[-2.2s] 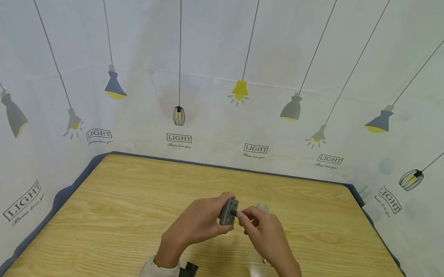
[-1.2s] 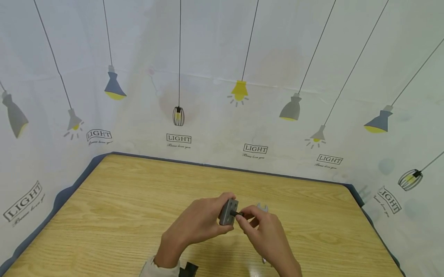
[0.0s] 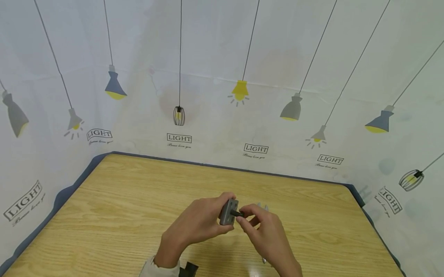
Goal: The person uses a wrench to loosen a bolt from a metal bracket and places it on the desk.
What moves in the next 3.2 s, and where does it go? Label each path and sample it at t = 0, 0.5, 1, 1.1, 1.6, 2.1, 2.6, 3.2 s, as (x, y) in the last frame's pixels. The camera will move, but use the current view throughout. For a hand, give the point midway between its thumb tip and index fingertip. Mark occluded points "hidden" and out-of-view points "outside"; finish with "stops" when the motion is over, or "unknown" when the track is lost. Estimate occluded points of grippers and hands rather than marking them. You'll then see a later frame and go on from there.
gray metal bracket block with holes: (228, 212) (228, 212) (229, 212) (229, 212) (222, 207) (223, 209) (223, 222) hidden
black bolt: (237, 214) (237, 214) (238, 214) (238, 214) (241, 213) (241, 213) (245, 222) hidden

